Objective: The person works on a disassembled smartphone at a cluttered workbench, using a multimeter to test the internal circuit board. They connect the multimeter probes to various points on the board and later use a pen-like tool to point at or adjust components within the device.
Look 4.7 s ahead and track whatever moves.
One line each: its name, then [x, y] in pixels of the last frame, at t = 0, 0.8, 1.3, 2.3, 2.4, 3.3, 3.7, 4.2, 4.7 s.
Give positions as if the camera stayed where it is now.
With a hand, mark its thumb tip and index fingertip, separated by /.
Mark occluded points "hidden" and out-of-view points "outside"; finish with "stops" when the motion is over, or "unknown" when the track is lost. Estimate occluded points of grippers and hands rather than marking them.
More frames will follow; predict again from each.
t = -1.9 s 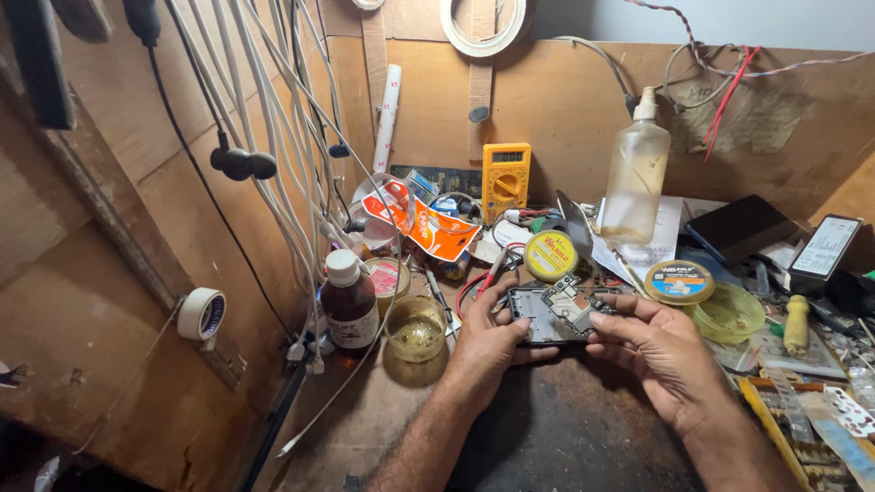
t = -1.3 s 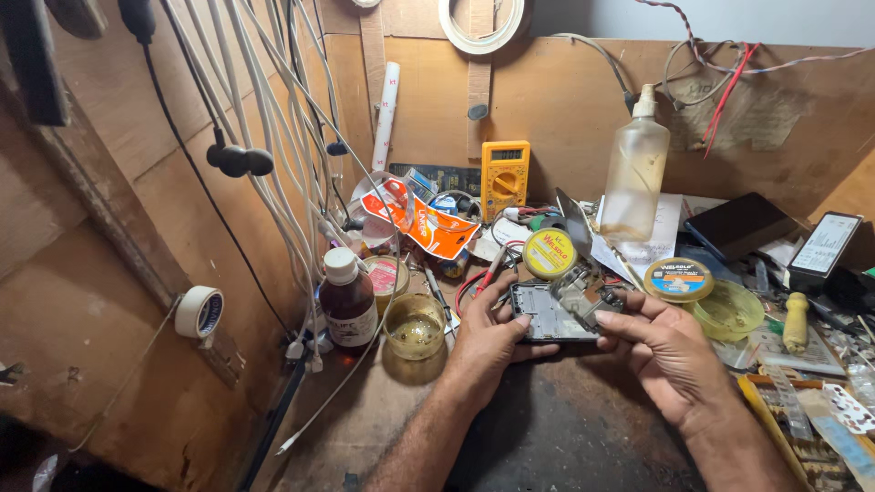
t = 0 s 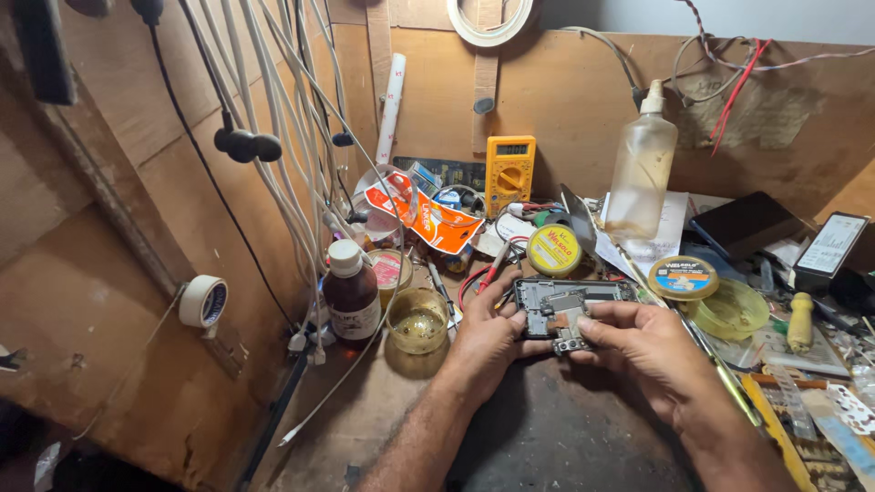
small phone circuit board: [570, 325] [591, 307] [554, 310] [548, 312] [549, 312] [545, 314] stops
left hand: [520, 314]/[518, 273] [551, 309]/[548, 282] [529, 317]/[532, 281] [529, 319]/[533, 285] stops
right hand: [587, 323]/[576, 316] [605, 308]/[597, 307] [577, 311]/[576, 304] [566, 307]/[565, 302] [564, 307]/[565, 302] [559, 309]/[566, 307] [558, 310]/[564, 308] stops

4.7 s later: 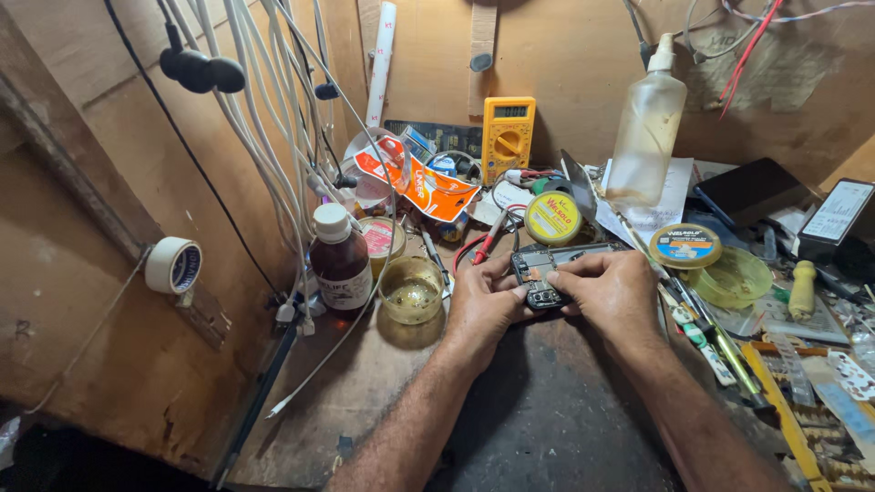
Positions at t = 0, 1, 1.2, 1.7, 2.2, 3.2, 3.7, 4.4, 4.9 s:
opened smartphone chassis: [565, 273] [565, 276] [564, 276] [566, 276] [567, 274] [584, 322] [578, 317] stops
small phone circuit board: [540, 280] [537, 282] [538, 282] [538, 283] [545, 281] [565, 265] [560, 264] stops
left hand: [527, 289]/[533, 257] [529, 292]/[533, 261] [527, 293]/[535, 263] [527, 292]/[534, 268] [540, 276]/[516, 256] [542, 255]/[540, 246] [549, 280]/[546, 254] stops
right hand: [553, 274]/[559, 270] [552, 283]/[563, 271] [554, 282]/[563, 272] [553, 285]/[561, 273] [569, 280]/[565, 268] [577, 276]/[570, 254] [575, 276]/[574, 256] [576, 277]/[571, 262] [593, 262]/[575, 266]

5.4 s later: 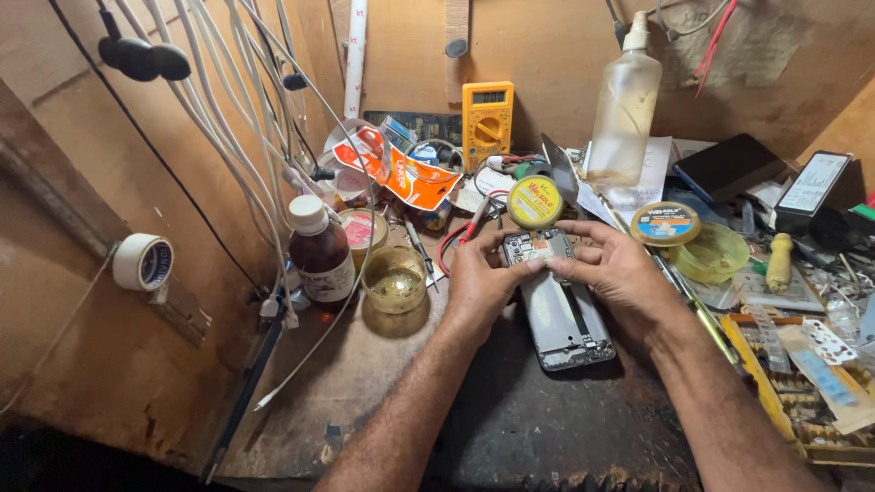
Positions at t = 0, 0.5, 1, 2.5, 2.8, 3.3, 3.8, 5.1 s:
left hand: [538, 265]/[522, 237] [533, 246]/[532, 249] [530, 253]/[527, 255] [541, 263]/[528, 232] [536, 258]/[529, 240] stops
right hand: [557, 262]/[553, 228] [554, 244]/[550, 237] [549, 246]/[547, 242] [563, 236]/[550, 233] [554, 247]/[551, 236] [539, 222]/[538, 220] [531, 231]/[530, 226] [537, 235]/[527, 227]

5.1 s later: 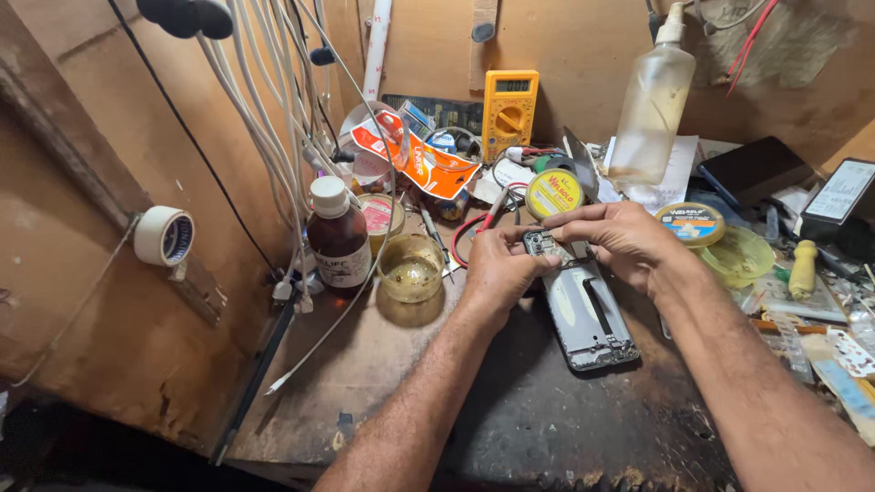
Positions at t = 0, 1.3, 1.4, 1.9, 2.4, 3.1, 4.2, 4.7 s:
right hand: [561, 234]/[551, 225] [564, 233]/[553, 224] [564, 232]/[553, 225] [564, 234]/[553, 224] [606, 227]/[595, 226] [579, 255]/[578, 247] [583, 241]/[578, 238] [586, 243]/[580, 236]

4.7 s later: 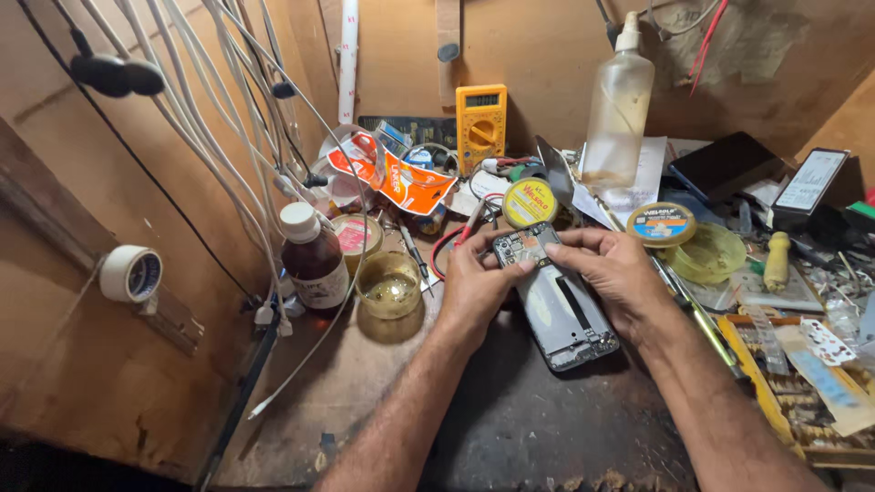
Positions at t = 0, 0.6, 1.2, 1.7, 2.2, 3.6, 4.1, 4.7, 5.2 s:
opened smartphone chassis: [555, 297] [553, 292] [553, 289] [552, 292] [550, 291] [550, 303] [540, 288] [528, 288] [528, 287]
small phone circuit board: [525, 246] [534, 241] [533, 239] [529, 242] [526, 240] [527, 252] [514, 240] [501, 242] [501, 242]
left hand: [532, 263]/[518, 235] [517, 256]/[524, 245] [518, 250]/[521, 244] [523, 249]/[519, 236] [515, 245]/[517, 243] [526, 255]/[517, 247] [511, 247]/[494, 237] [502, 249]/[498, 228] [504, 248]/[496, 229]
right hand: [551, 248]/[547, 240] [556, 246]/[554, 240] [548, 248]/[553, 235] [546, 251]/[550, 237] [554, 245]/[550, 239] [540, 238]/[539, 242] [579, 223]/[583, 213] [555, 288]/[544, 267] [553, 284]/[536, 252]

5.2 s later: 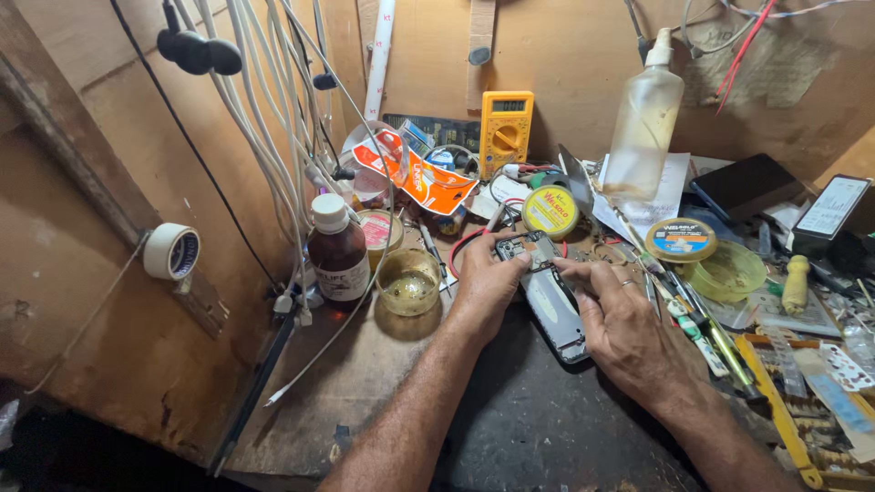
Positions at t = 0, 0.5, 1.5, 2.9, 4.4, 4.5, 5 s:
opened smartphone chassis: [550, 297] [549, 298] [551, 299] [556, 284] [543, 265] stops
small phone circuit board: [525, 250] [526, 253] [524, 253] [529, 240] [531, 220] stops
left hand: [528, 257]/[520, 237] [528, 258]/[523, 239] [526, 260]/[523, 241] [525, 245]/[520, 223] [544, 278]/[544, 232] stops
right hand: [580, 295]/[565, 262] [574, 299]/[556, 261] [580, 291]/[563, 262] [599, 282]/[598, 270] [576, 306]/[582, 274] stops

